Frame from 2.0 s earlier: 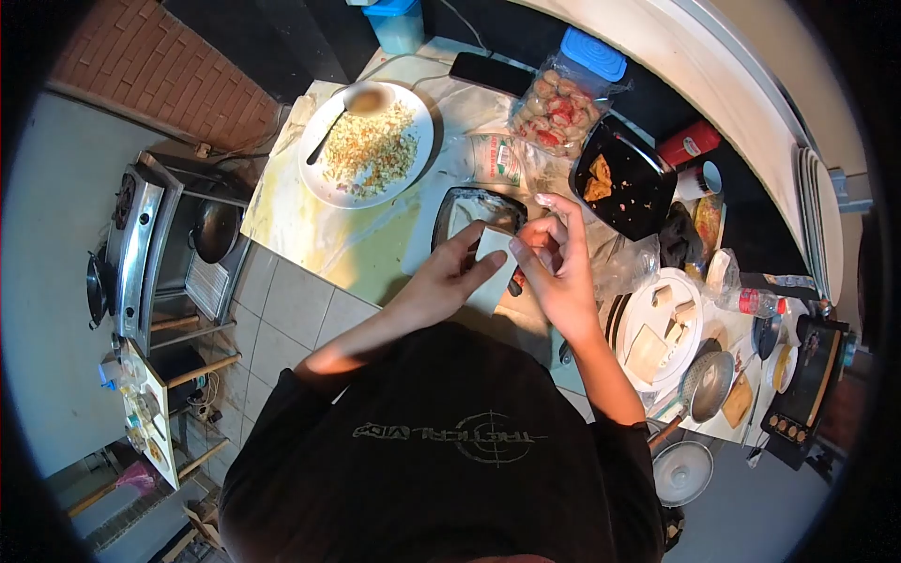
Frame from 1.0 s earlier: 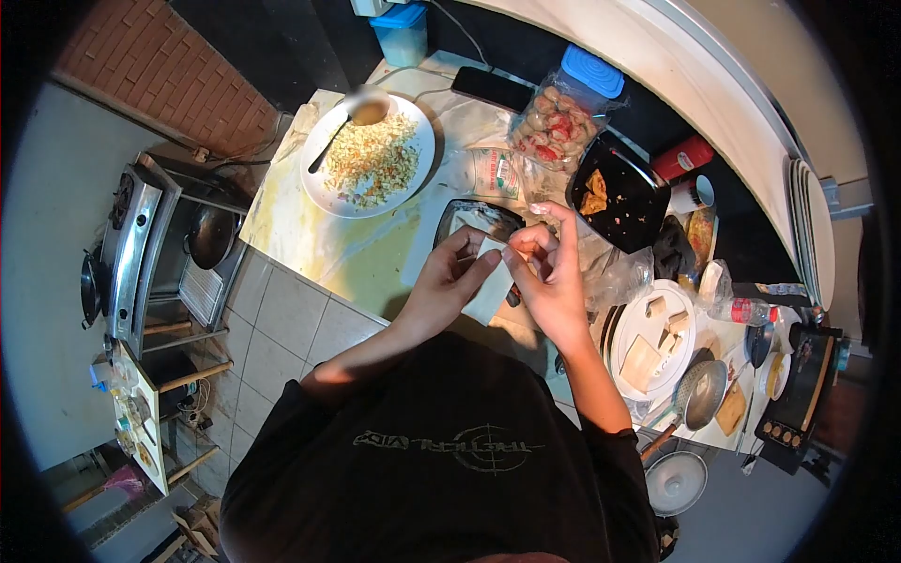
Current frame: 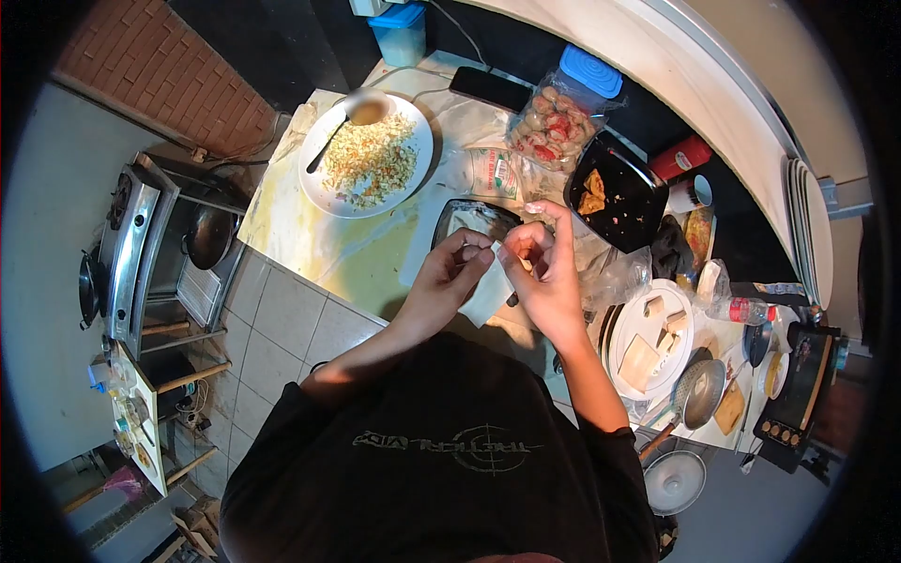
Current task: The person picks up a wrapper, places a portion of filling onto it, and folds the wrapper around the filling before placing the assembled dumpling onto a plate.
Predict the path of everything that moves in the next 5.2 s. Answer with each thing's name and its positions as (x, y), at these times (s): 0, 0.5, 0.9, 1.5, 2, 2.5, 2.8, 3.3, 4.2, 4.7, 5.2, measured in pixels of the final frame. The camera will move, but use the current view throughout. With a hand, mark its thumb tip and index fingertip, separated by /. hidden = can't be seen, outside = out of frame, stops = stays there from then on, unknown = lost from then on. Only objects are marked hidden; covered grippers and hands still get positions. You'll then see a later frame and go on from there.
pale dumpling wrapper: (490, 284) (489, 289) (490, 291) (487, 280) (491, 282) (483, 249) (499, 261) (506, 265) (511, 276) (507, 278) (500, 279)
left hand: (491, 256)/(494, 252) (497, 260)/(498, 256) (497, 264)/(501, 259) (487, 252)/(489, 250) (498, 272)/(504, 266) (474, 243)/(482, 221) (489, 268)/(493, 249) (490, 273)/(493, 258) (513, 255)/(508, 242) (503, 263)/(504, 250) (498, 262)/(496, 250)
right hand: (505, 253)/(528, 207) (502, 253)/(526, 209) (501, 252)/(524, 210) (509, 242)/(534, 205) (508, 251)/(530, 208) (507, 262)/(537, 218) (519, 252)/(554, 207) (521, 268)/(560, 219) (529, 263)/(577, 213) (529, 262)/(572, 214) (514, 260)/(558, 212)

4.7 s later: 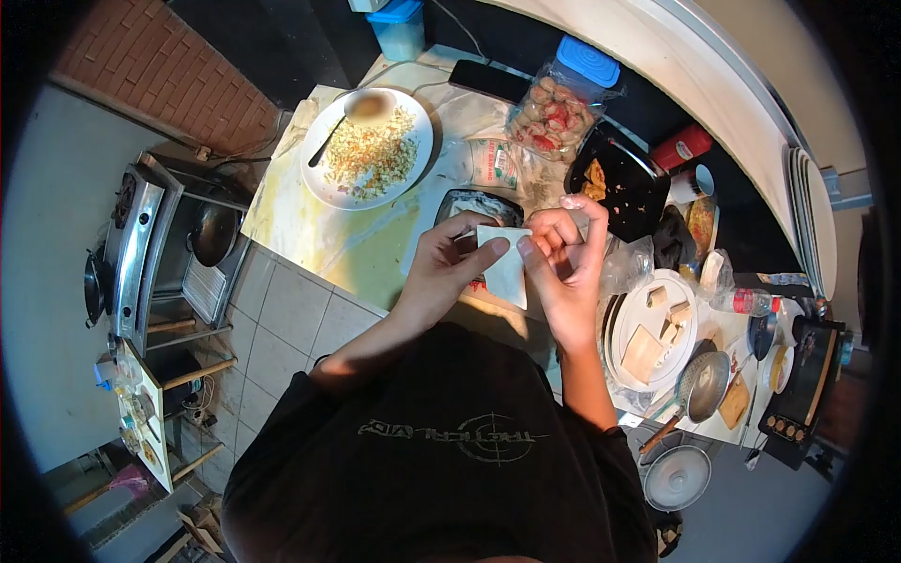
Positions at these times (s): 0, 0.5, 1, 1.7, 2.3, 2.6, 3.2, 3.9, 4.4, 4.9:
pale dumpling wrapper: (504, 263) (496, 264) (502, 256) (499, 257) (503, 272) (500, 271) (495, 275) (486, 270) (440, 238) (456, 238)
left hand: (500, 248)/(501, 236) (494, 247)/(492, 235) (499, 250)/(499, 236) (492, 244)/(492, 235) (491, 250)/(495, 234) (489, 249)/(505, 245) (479, 246)/(503, 237) (485, 258)/(497, 232) (422, 228)/(426, 203) (416, 203)/(451, 198)
right hand: (525, 247)/(567, 198) (510, 244)/(553, 196) (513, 252)/(551, 202) (511, 243)/(542, 196) (516, 246)/(540, 198) (520, 246)/(541, 201) (521, 249)/(539, 205) (525, 247)/(534, 210) (500, 248)/(512, 245) (526, 244)/(510, 223)

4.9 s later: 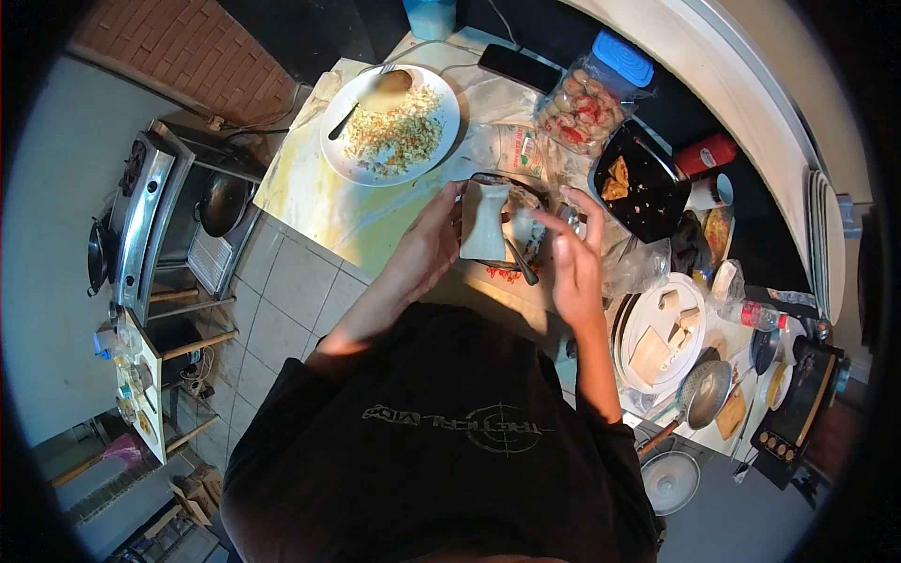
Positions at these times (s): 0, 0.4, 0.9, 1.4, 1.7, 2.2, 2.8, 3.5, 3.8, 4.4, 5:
pale dumpling wrapper: (486, 222) (496, 228) (500, 229) (498, 230) (489, 220) (484, 221) (499, 229) (508, 250) (508, 255) (502, 255) (501, 265)
left hand: (448, 183)/(483, 181) (454, 186)/(502, 191) (459, 183)/(505, 193) (451, 179)/(500, 189) (442, 173)/(492, 185) (439, 174)/(486, 185) (466, 188)/(499, 189) (508, 258)/(511, 210) (502, 249)/(502, 219) (503, 233)/(500, 209) (506, 247)/(507, 235)
right hand: (558, 234)/(542, 212) (502, 255)/(501, 221) (503, 262)/(509, 225) (531, 259)/(529, 224) (543, 245)/(541, 238) (542, 241)/(540, 231) (534, 255)/(524, 228) (536, 230)/(546, 191) (538, 249)/(533, 221) (539, 240)/(544, 212) (521, 256)/(540, 210)

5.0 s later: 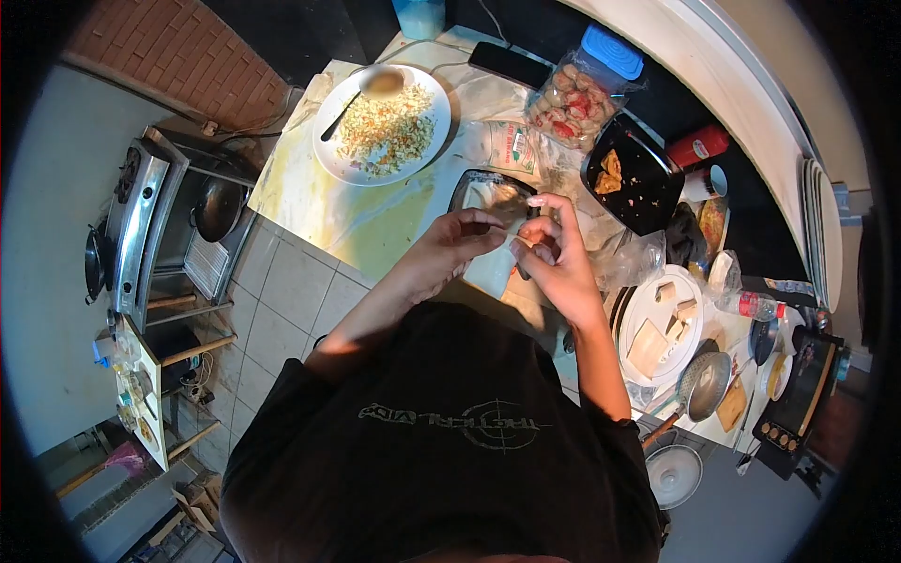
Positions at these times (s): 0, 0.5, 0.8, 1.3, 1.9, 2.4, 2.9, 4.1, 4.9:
pale dumpling wrapper: (494, 260) (503, 261) (505, 258) (501, 241) (502, 257) (506, 259) (505, 259) (520, 239) (509, 239)
left hand: (499, 242)/(499, 230) (502, 243)/(507, 231) (495, 232)/(507, 222) (486, 214)/(507, 208) (498, 232)/(504, 219) (504, 234)/(510, 218) (506, 238)/(503, 215) (498, 241)/(507, 223) (503, 239)/(508, 229)
right hand: (514, 250)/(531, 204) (526, 240)/(542, 202) (531, 241)/(543, 203) (535, 265)/(531, 232) (522, 242)/(540, 196) (526, 249)/(541, 196) (530, 240)/(549, 194) (547, 231)/(572, 189) (525, 241)/(548, 193)

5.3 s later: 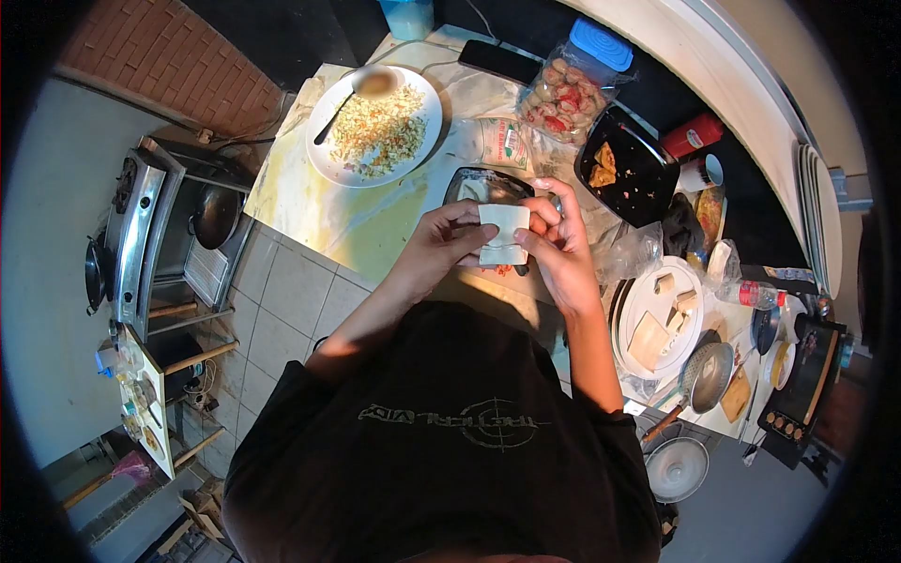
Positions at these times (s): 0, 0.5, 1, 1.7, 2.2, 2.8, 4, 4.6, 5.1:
pale dumpling wrapper: (504, 235) (487, 225) (474, 218) (476, 212) (497, 206) (494, 205) (479, 196) (483, 194) (489, 208)
left hand: (491, 231)/(497, 224) (468, 219)/(480, 206) (450, 209)/(467, 201) (450, 203)/(471, 191) (470, 197)/(491, 189) (453, 189)/(484, 186) (440, 181)/(467, 175) (449, 186)/(475, 174) (451, 191)/(481, 188)
right hand: (518, 236)/(535, 182) (540, 218)/(538, 193) (514, 231)/(520, 226) (551, 214)/(537, 211) (522, 252)/(513, 215) (509, 252)/(513, 211) (521, 222)/(526, 222) (525, 240)/(513, 204) (543, 209)/(539, 180)

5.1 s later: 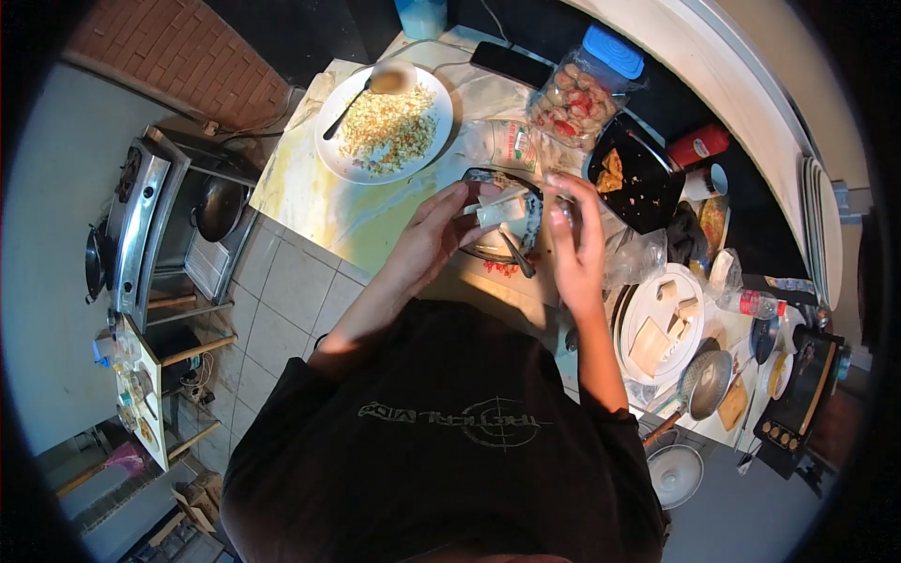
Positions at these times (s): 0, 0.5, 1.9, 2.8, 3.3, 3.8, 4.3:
pale dumpling wrapper: (501, 208) (508, 218) (509, 219) (523, 220) (517, 229) (619, 303) (686, 337)
left hand: (465, 190)/(494, 189) (489, 216)/(504, 200) (510, 236)/(511, 208) (497, 229)/(505, 199) (467, 205)/(483, 194) (474, 212)/(490, 212) (494, 233)/(507, 239)
right hand: (555, 211)/(552, 183) (539, 224)/(535, 200) (520, 236)/(541, 180) (522, 238)/(546, 179) (535, 250)/(540, 190) (620, 312)/(649, 286) (665, 338)/(695, 332)

